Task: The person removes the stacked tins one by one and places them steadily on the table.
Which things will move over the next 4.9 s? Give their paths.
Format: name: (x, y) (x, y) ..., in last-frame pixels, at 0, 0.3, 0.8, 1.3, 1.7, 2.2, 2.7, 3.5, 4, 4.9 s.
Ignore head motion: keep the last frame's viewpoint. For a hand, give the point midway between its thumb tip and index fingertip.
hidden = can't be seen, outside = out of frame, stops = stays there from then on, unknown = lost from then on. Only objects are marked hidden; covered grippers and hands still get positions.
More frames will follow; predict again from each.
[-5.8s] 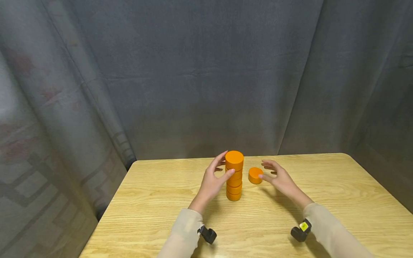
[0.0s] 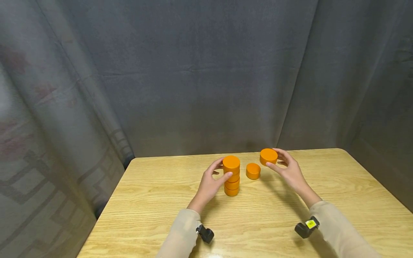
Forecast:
orange round tin: (268, 157) (270, 160) (271, 165) (270, 167) stops
right hand: (274, 157) (276, 159) (277, 164) (276, 167) (275, 169) (276, 170) (276, 166) (272, 161) (266, 161) (251, 164)

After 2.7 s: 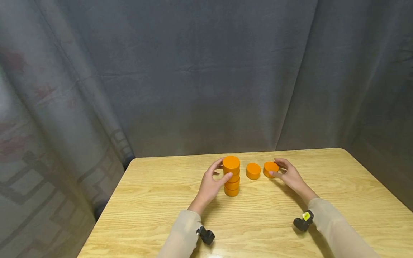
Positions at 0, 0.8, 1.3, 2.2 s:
right hand: (277, 166) (273, 161) (266, 161) (251, 164)

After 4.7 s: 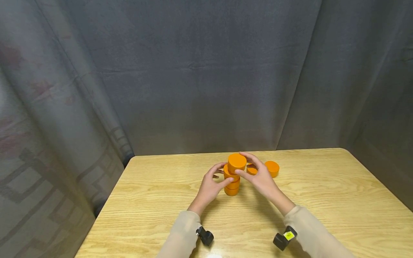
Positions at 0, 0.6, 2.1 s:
orange round tin: (237, 163) (244, 162) (271, 159)
right hand: (241, 163) (249, 162) (276, 157)

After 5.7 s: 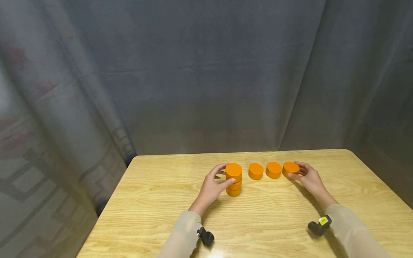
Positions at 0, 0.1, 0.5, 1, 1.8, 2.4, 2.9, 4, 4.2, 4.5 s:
right hand: (296, 170) (296, 170) (296, 170) (299, 167) (296, 161) (287, 160) (277, 162) (258, 165) (254, 166) (249, 168)

